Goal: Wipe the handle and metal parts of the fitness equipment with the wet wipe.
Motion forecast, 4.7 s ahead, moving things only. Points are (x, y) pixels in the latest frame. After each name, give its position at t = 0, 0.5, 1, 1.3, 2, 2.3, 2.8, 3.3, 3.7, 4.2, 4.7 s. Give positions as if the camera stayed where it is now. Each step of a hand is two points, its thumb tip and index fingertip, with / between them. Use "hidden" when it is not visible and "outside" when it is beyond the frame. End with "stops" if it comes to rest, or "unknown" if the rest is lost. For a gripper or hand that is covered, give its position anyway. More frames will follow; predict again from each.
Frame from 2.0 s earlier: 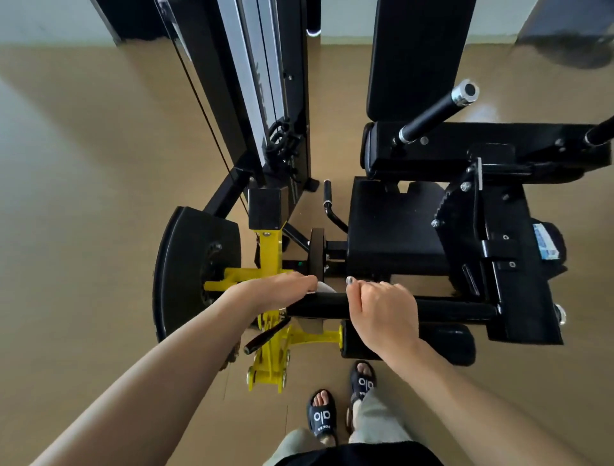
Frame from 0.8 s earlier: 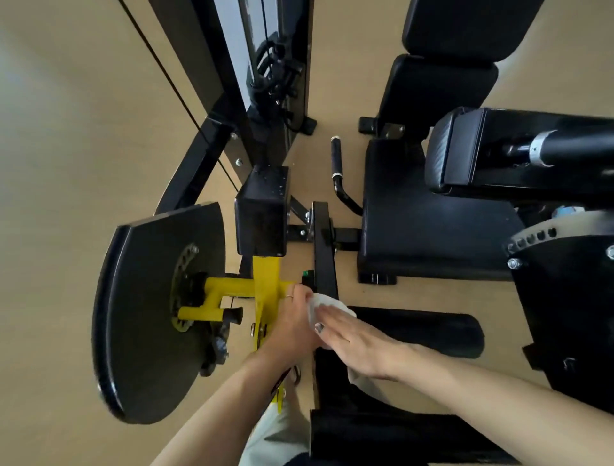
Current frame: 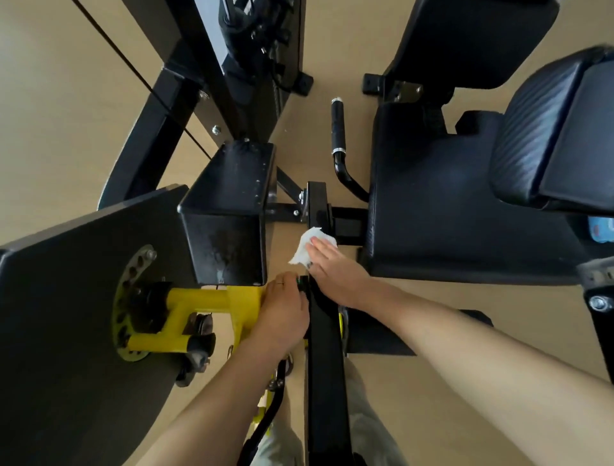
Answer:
white wet wipe: (313, 246) (312, 233) (311, 187) (313, 210) (310, 185) (315, 221) (315, 305) (329, 383) (303, 239) (201, 186) (220, 191)
left hand: (298, 288)/(295, 277) (297, 265)/(301, 267) (297, 267)/(305, 264) (297, 267)/(305, 265) (299, 265)/(306, 263) (297, 269)/(304, 266) (298, 318)/(299, 286) (276, 316)/(284, 305) (185, 262)/(197, 274) (170, 199)/(205, 206) (165, 193)/(202, 189)
right hand: (318, 268)/(317, 266) (316, 242)/(311, 229) (305, 192)/(309, 185) (309, 218)/(307, 211) (304, 191)/(309, 192) (318, 237)/(316, 233) (315, 332)/(299, 314) (320, 367)/(327, 396) (340, 224)/(304, 225) (197, 194)/(206, 179) (224, 205)/(214, 183)

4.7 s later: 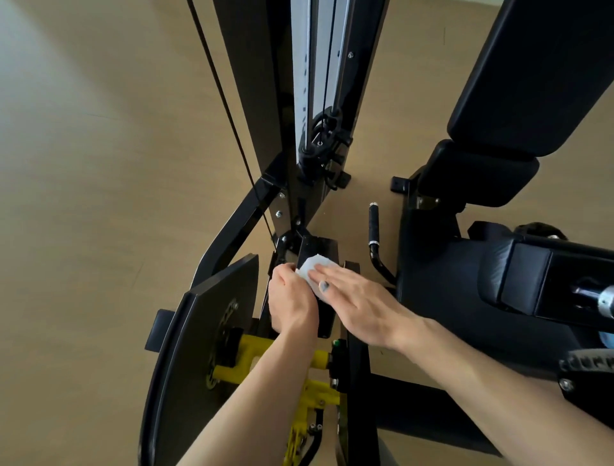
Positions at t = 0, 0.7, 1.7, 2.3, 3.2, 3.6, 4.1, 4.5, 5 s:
white wet wipe: (318, 273) (310, 255) (348, 261) (344, 275) (324, 320) (326, 318) (325, 319) (322, 322) (331, 297)
left hand: (280, 268)/(297, 267) (280, 273)/(298, 264) (280, 273)/(297, 266) (292, 261)/(300, 269) (306, 309)/(308, 316) (307, 319)/(305, 322) (307, 338)/(317, 312) (303, 349)/(307, 336) (320, 311)/(318, 310)
right hand: (323, 283)/(311, 267) (313, 252)/(302, 249) (342, 268)/(336, 274) (356, 278)/(339, 290) (352, 293)/(326, 306) (328, 322)/(311, 317) (355, 314)/(323, 320) (324, 339)/(320, 330) (345, 324)/(319, 319)

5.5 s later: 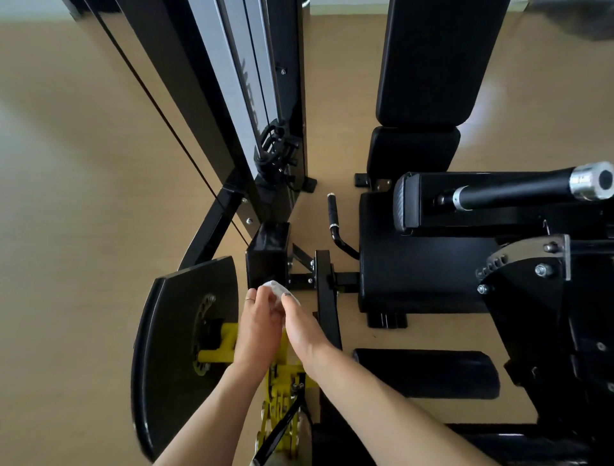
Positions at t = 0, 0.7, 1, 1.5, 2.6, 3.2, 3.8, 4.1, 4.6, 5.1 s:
white wet wipe: (278, 292) (377, 276) (457, 305) outside outside outside outside outside (605, 156) outside
left hand: (276, 311)/(276, 301) (378, 280)/(372, 256) (464, 309)/(455, 282) outside outside outside outside outside outside outside
right hand: (283, 294)/(265, 301) (387, 266)/(360, 272) (472, 304)/(439, 314) outside outside outside outside outside outside/(575, 169) outside/(607, 167)

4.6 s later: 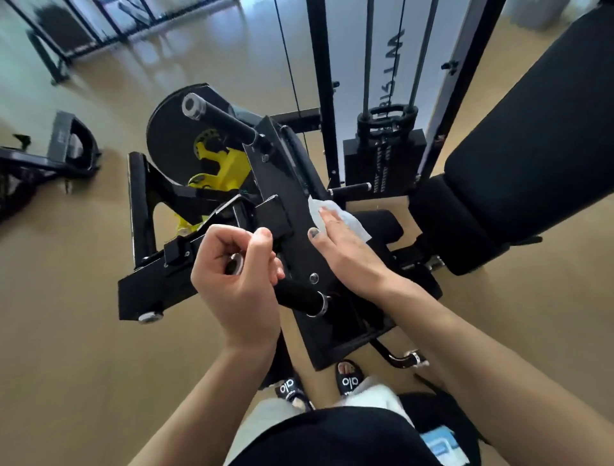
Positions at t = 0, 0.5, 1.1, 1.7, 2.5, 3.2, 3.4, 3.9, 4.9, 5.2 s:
white wet wipe: (338, 220) (344, 244) (338, 225) (334, 220) (319, 188) (286, 126) (299, 149) (294, 142) (313, 163) (316, 172)
right hand: (311, 231)/(320, 208) (315, 265)/(327, 225) (306, 247)/(322, 208) (305, 243)/(320, 205) (293, 206)/(306, 180) (271, 128)/(278, 123) (293, 159)/(297, 149) (281, 155)/(290, 137) (315, 183)/(313, 171) (314, 200)/(313, 185)

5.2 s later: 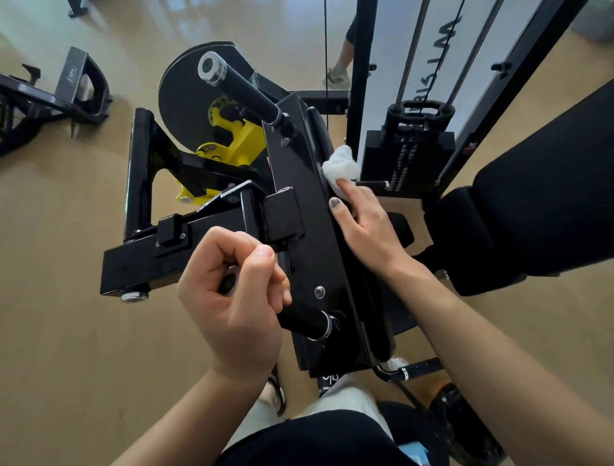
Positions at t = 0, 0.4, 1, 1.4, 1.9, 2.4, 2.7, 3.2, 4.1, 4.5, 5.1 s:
white wet wipe: (341, 169) (321, 132) (344, 210) (353, 257) (352, 264) (360, 270) (370, 276) (365, 257) (367, 266) (345, 205) (347, 172)
left hand: (261, 252)/(260, 270) (260, 252)/(261, 266) (265, 241)/(263, 266) (269, 238)/(253, 265) (264, 239)/(245, 263) (288, 267)/(266, 264) (278, 282)/(278, 307) (271, 282)/(275, 295) (265, 289)/(245, 297) (257, 287)/(235, 304) (316, 226)/(323, 245)
right hand: (334, 201)/(334, 182) (315, 149)/(317, 162) (344, 218)/(358, 244) (358, 259)/(369, 291) (358, 267)/(366, 298) (362, 278)/(367, 294) (368, 290)/(370, 298) (365, 277)/(367, 286) (373, 304)/(357, 263) (351, 228)/(336, 196) (362, 183)/(351, 185)

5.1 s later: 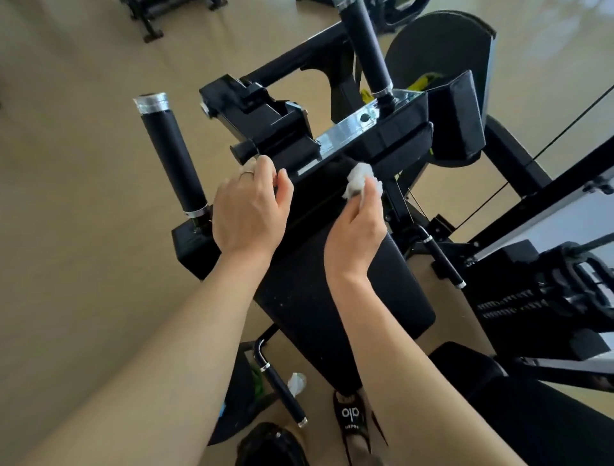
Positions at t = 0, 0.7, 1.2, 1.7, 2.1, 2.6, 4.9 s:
white wet wipe: (362, 181) (371, 168) (351, 183) (421, 156) (351, 214) (352, 211) (326, 222)
left hand: (276, 168)/(266, 186) (269, 168)/(261, 184) (267, 171)/(260, 185) (265, 169)/(259, 184) (263, 171)/(257, 185) (263, 173)/(257, 186) (239, 202)/(236, 211)
right hand: (361, 202)/(352, 192) (361, 192)/(372, 167) (339, 212)/(343, 187) (419, 161)/(400, 163) (358, 196)/(352, 193) (350, 189)/(339, 190) (363, 227)/(359, 217)

